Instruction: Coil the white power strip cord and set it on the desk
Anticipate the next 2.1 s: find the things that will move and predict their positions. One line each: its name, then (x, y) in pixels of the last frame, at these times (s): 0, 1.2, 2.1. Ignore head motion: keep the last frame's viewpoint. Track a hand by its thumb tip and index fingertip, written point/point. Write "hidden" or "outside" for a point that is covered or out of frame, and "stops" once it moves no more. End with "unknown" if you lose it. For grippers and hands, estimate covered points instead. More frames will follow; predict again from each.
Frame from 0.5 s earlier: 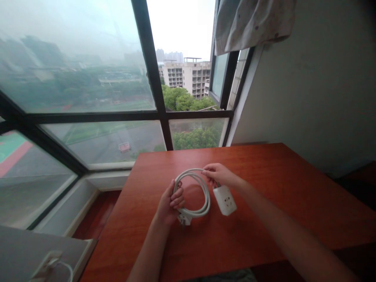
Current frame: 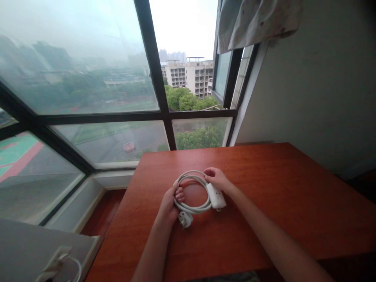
white power strip with coiled cord: (199, 197) (225, 176) (235, 172)
left hand: (179, 182)/(180, 186) (219, 192)/(223, 191) (227, 181)/(221, 174)
right hand: (204, 178)/(203, 174) (243, 177)/(241, 180) (251, 173)/(251, 166)

